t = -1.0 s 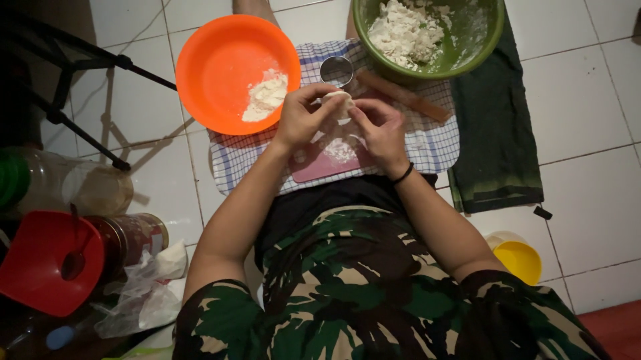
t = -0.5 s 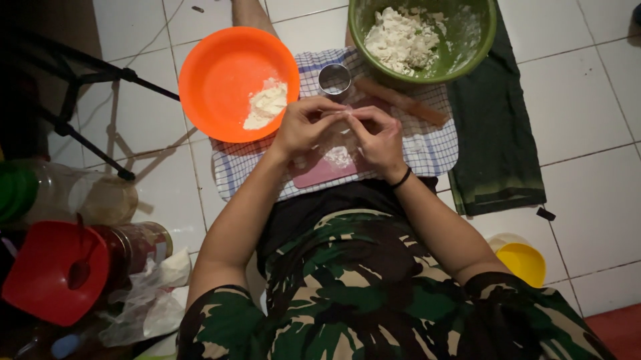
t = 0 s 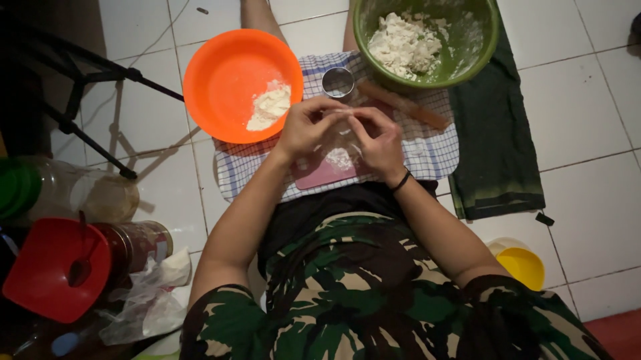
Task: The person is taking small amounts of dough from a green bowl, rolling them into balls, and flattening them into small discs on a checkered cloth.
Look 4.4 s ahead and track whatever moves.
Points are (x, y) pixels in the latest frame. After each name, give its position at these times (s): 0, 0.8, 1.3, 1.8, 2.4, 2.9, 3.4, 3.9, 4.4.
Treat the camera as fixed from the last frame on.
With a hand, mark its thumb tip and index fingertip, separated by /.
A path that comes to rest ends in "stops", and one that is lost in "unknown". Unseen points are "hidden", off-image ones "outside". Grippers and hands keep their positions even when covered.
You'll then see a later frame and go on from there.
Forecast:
left hand: (346, 117)/(348, 108) (348, 116)/(350, 109) (342, 103)/(341, 94) (347, 108)/(347, 102) (348, 114)/(351, 111) (337, 98)/(348, 94) (350, 116)/(346, 98) (346, 116)/(342, 107) (347, 107)/(350, 108)

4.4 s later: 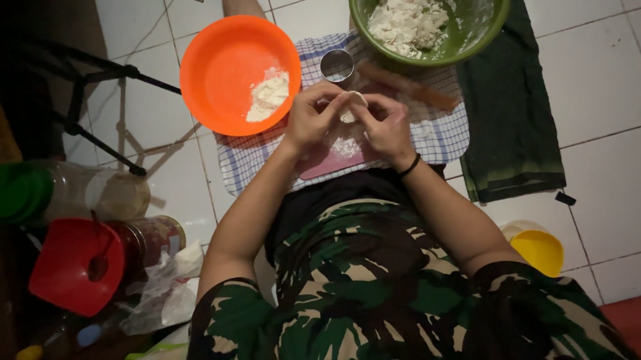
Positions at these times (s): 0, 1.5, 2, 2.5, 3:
left hand: (348, 97)/(352, 97) (354, 98)/(353, 86) (338, 83)/(340, 80) (350, 94)/(348, 84) (351, 98)/(354, 86)

